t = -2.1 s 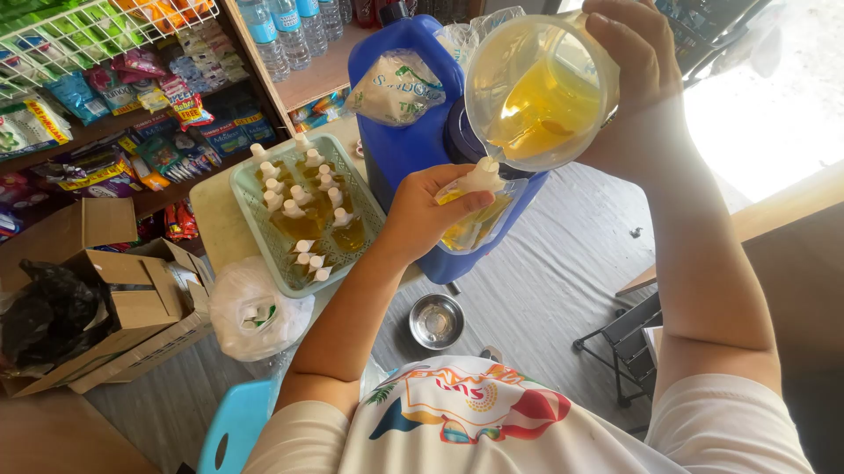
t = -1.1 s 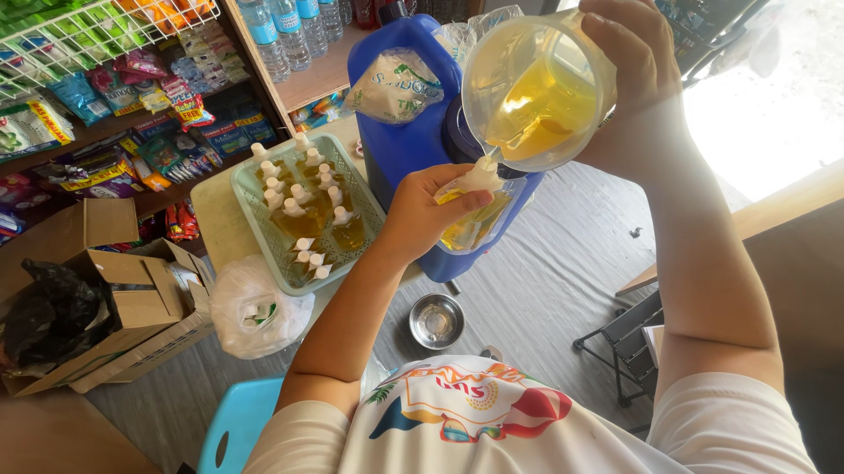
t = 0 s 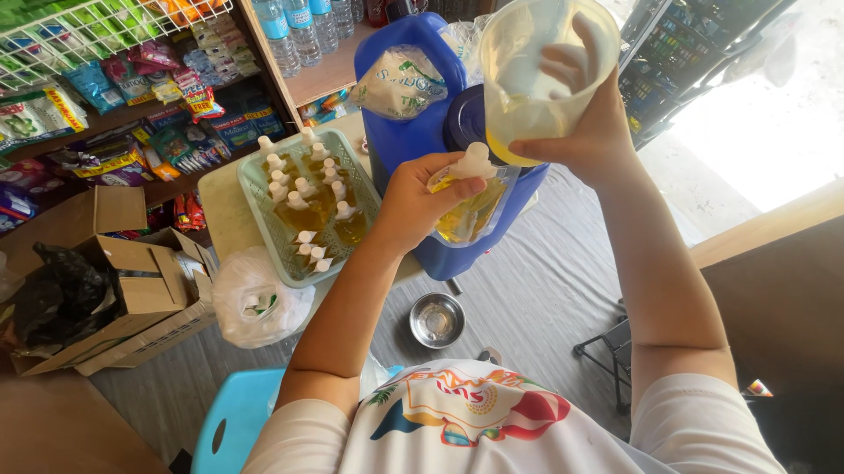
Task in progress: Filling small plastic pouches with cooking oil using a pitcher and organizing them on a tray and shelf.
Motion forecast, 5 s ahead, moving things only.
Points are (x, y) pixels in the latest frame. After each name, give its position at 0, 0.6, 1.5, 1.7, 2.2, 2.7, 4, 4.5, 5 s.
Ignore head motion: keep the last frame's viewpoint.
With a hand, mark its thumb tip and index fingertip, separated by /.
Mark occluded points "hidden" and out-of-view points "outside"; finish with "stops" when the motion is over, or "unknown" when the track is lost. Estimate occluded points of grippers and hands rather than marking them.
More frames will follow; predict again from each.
clear plastic measuring pitcher: (545, 79) (545, 113) (545, 113) (545, 113) (545, 113) (545, 113) (545, 113) (545, 113) hidden
clear spouted oil pouch: (468, 200) (436, 213) (268, 261) (240, 252) (238, 265) (274, 257) (405, 274) (362, 269) (331, 269)
small white screw cap: hidden hidden hidden hidden hidden hidden (399, 247) (349, 245) (310, 245)
left hand: (481, 186)/(483, 164) (442, 202)/(440, 174) (268, 257)/(256, 235) (241, 250)/(230, 229) (240, 263)/(234, 244) (273, 257)/(271, 236) (415, 274)/(419, 253) (371, 265)/(375, 247) (337, 265)/(336, 249)
right hand: (517, 151)/(581, 32) (568, 203)/(588, 175) (360, 311)/(355, 297) (293, 326)/(279, 321) (237, 315)/(230, 298) (235, 334)/(231, 323) (416, 256)/(386, 247) (365, 257)/(335, 248) (326, 253)/(292, 254)

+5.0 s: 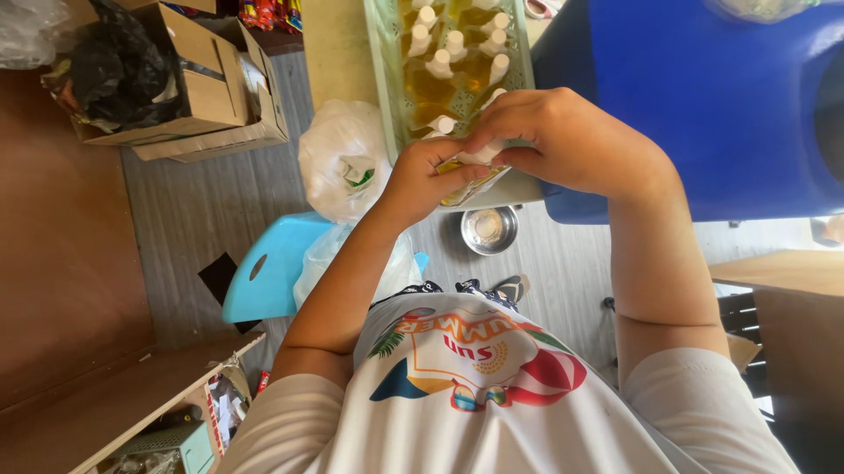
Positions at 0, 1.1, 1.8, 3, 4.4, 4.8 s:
clear spouted oil pouch: (472, 175) (441, 171) (440, 168) (451, 170) (448, 159) (458, 147)
small white screw cap: (492, 147) (453, 137) (454, 134) (463, 140) (457, 120) (450, 93)
left hand: (484, 174)/(486, 154) (457, 167)/(457, 146) (457, 163)/(456, 140) (464, 169)/(464, 150) (461, 154)/(463, 129) (458, 132)/(461, 107)
right hand: (503, 164)/(468, 150) (459, 157)/(443, 131) (456, 158)/(440, 132) (476, 154)/(441, 140) (476, 166)/(449, 106) (463, 200)/(452, 155)

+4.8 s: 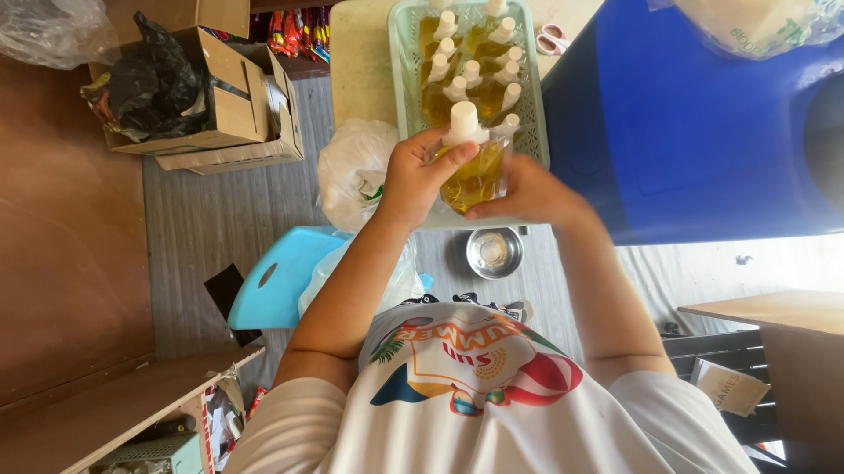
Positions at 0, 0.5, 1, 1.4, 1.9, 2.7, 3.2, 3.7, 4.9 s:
clear spouted oil pouch: (470, 166) (480, 164) (506, 154) (530, 132) (504, 147) (484, 163) stops
small white screw cap: (464, 115) (495, 135) (518, 125) (552, 103) (517, 128) (500, 153) stops
left hand: (470, 151)/(474, 128) (492, 165)/(493, 138) (491, 143)/(498, 129) (454, 138)/(460, 123) (417, 165)/(422, 156) (361, 172)/(359, 164) (347, 254)/(344, 246) (325, 282)/(325, 274) (474, 281)/(467, 252)
right hand: (472, 216)/(463, 173) (505, 182)/(506, 134) (539, 134)/(540, 138) (567, 116)/(567, 120) (531, 133)/(529, 134) (539, 154)/(546, 134) (400, 270)/(393, 266) (392, 275)/(388, 267) (586, 293)/(578, 257)

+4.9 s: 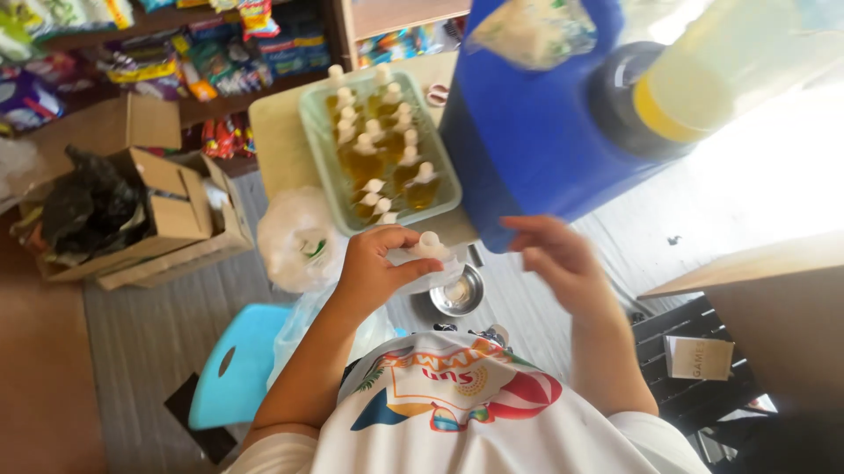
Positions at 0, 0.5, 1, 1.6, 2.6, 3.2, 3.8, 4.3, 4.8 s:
clear plastic measuring pitcher: (732, 68) (731, 53) (720, 33) (627, 58) (466, 139) (460, 146) stops
clear spouted oil pouch: (433, 263) (524, 232) (522, 237) (450, 245) (407, 225) stops
left hand: (438, 267)/(425, 245) (524, 228)/(520, 208) (525, 241)/(517, 216) (454, 251)/(444, 220) (421, 235)/(412, 208) (424, 236)/(413, 208) (423, 232)/(414, 205) stops
right hand: (532, 249)/(518, 223) (752, 111)/outside (709, 103)/outside (597, 159)/outside (470, 189)/(484, 72) (472, 185)/(471, 79) (475, 184)/(466, 81) stops

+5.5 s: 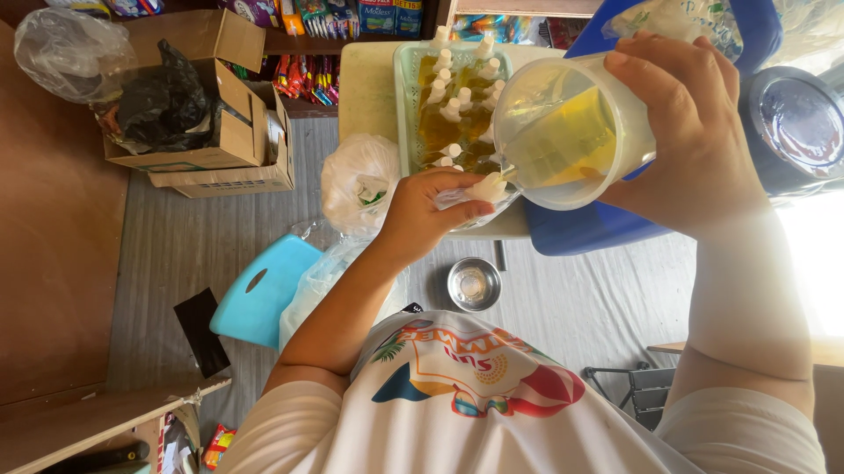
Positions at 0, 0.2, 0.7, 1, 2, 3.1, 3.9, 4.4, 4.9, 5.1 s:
right hand: (571, 175)/(622, 68) (573, 176)/(623, 69) (572, 174)/(622, 71) (580, 173)/(622, 70) (580, 175)/(612, 65) (578, 179)/(612, 71) (582, 178)/(608, 73) (582, 176)/(604, 75) (582, 176)/(600, 73) (583, 177)/(596, 77)

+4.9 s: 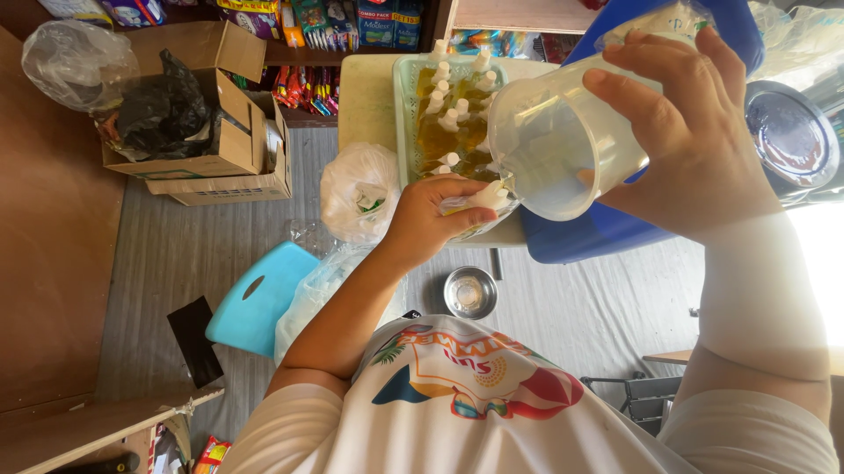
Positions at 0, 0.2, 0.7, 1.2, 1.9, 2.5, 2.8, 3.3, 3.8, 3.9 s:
clear plastic measuring pitcher: (572, 136) (573, 136) (573, 135) (572, 136) (567, 140) (564, 139) (562, 138) (560, 140) (585, 148) (596, 153)
left hand: (492, 218)/(490, 191) (493, 218)/(491, 191) (492, 219)/(490, 192) (492, 221)/(489, 193) (491, 221)/(489, 195) (492, 221)/(488, 194) (492, 221)/(490, 194) (493, 222)/(491, 195) (501, 228)/(504, 205) (506, 230)/(511, 209)
right hand: (579, 180)/(597, 80) (581, 181)/(593, 83) (581, 182)/(591, 83) (577, 182)/(585, 88) (590, 185)/(574, 93) (602, 182)/(563, 98) (603, 179)/(557, 98) (601, 177)/(550, 103) (607, 205)/(579, 117) (609, 211)/(589, 121)

